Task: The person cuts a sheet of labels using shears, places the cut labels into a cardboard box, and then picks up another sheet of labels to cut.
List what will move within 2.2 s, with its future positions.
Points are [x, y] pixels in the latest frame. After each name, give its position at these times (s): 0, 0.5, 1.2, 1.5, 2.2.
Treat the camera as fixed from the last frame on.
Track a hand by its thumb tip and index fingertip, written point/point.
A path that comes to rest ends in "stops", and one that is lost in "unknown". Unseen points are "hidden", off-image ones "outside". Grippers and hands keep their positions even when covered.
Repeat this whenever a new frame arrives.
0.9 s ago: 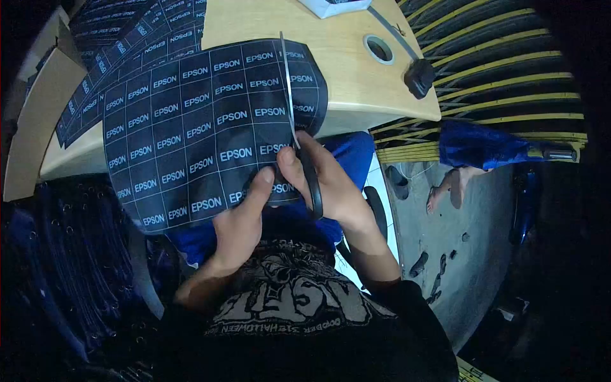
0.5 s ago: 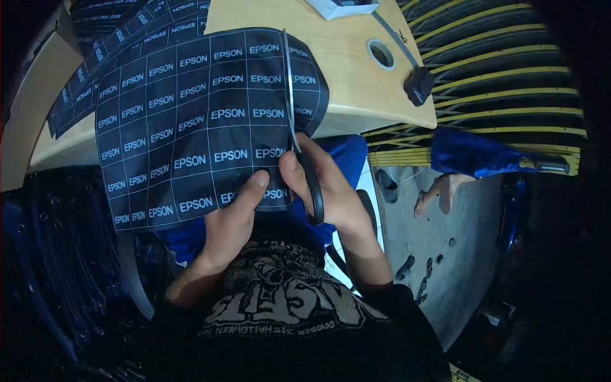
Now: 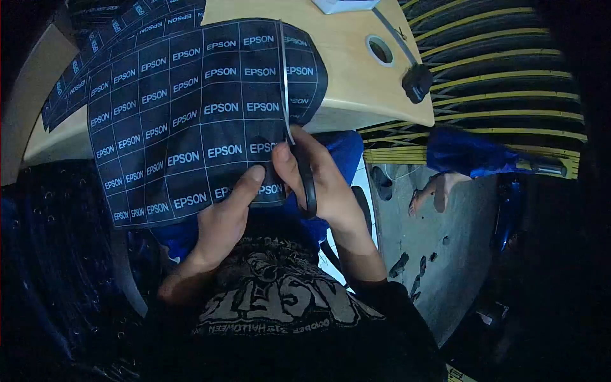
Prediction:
black-handled metal shears: [291, 137] [294, 134] [290, 130] [290, 125] [290, 118]
left hand: [256, 170]/[255, 150] [258, 173]/[259, 154] [258, 178]/[260, 157] [256, 178]/[258, 157] [253, 182]/[257, 161]
right hand: [269, 152]/[267, 143] [271, 144]/[268, 134] [264, 140]/[263, 135] [275, 128]/[262, 128] [269, 126]/[262, 122]

